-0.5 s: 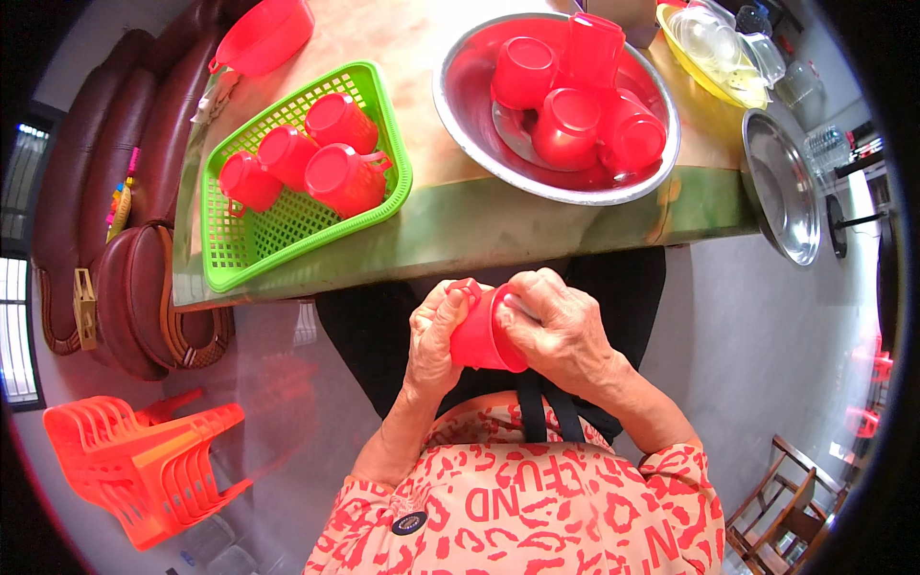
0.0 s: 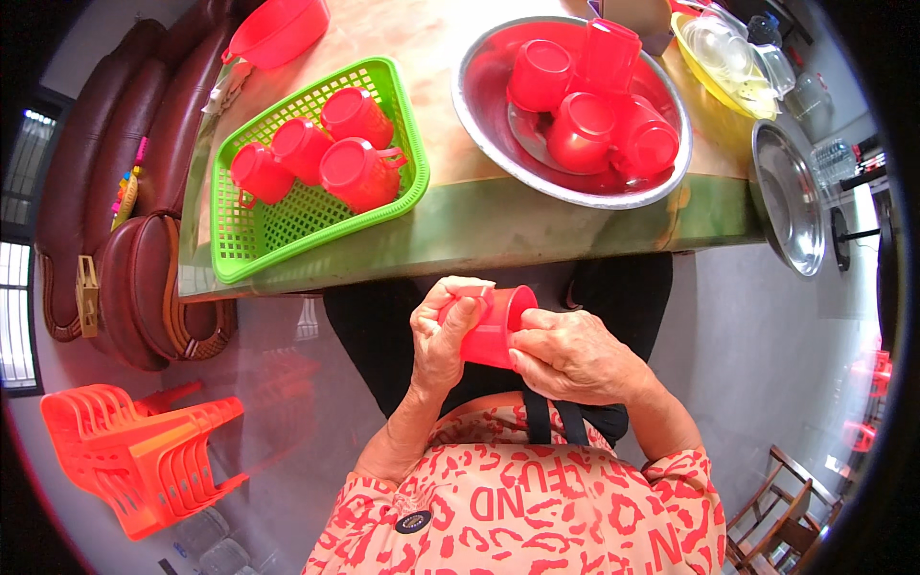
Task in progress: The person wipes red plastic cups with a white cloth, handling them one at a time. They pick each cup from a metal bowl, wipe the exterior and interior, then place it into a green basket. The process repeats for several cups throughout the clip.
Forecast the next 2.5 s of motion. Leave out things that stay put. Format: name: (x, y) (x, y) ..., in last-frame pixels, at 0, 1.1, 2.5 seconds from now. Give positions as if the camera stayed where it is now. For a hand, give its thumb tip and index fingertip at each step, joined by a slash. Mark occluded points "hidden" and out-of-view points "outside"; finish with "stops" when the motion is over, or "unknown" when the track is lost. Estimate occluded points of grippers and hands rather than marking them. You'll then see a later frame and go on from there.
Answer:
red plastic cup: (490, 326) (468, 318) (499, 336)
left hand: (471, 299)/(483, 289) (457, 331)/(450, 283) (465, 308)/(486, 292)
right hand: (516, 360)/(521, 351) (500, 337)/(497, 311) (523, 380)/(522, 363)

